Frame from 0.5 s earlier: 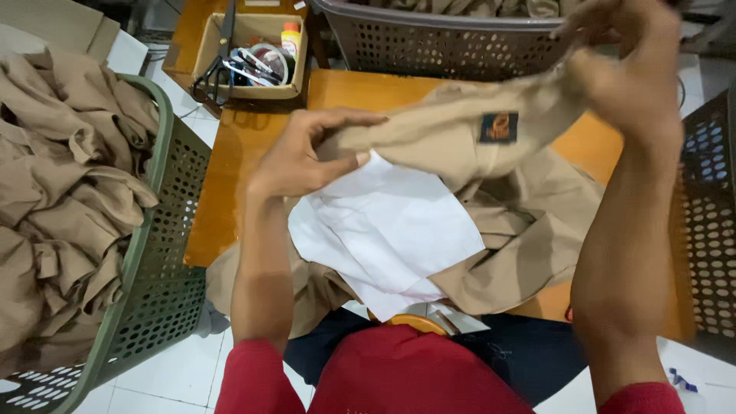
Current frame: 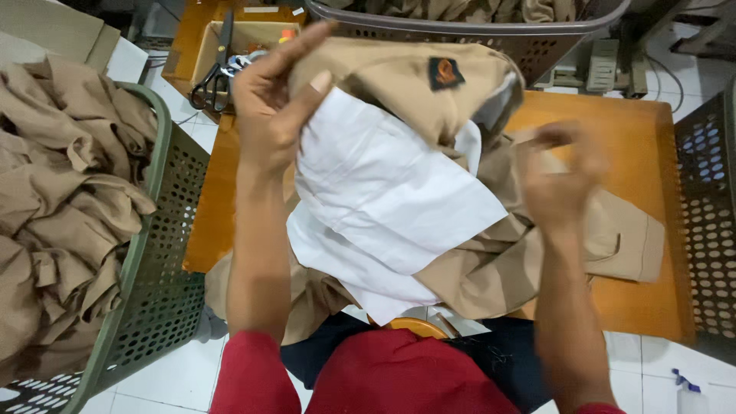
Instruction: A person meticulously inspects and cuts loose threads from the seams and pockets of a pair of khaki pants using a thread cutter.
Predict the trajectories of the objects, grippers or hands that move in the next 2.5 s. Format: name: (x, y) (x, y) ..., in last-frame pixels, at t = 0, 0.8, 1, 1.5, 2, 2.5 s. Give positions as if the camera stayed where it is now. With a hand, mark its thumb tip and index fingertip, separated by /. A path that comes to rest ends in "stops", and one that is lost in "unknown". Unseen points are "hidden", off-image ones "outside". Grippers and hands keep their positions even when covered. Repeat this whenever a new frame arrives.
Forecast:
khaki pants with white pockets: (431, 190) (401, 159) (404, 144) (429, 189) (438, 201) (444, 205)
red thread cutter: (566, 308) (566, 308) (566, 308) (574, 295) (577, 289) (579, 285)
left hand: (331, 78)/(319, 28) outside outside/(107, 27) (327, 138)/(297, 89) (358, 113)/(357, 122) (369, 102)/(347, 102)
right hand: (524, 137)/(528, 132) (520, 63)/(515, 72) (532, 21)/(533, 34) (438, 155)/(434, 163) (538, 225)/(543, 225) (579, 287)/(587, 296)

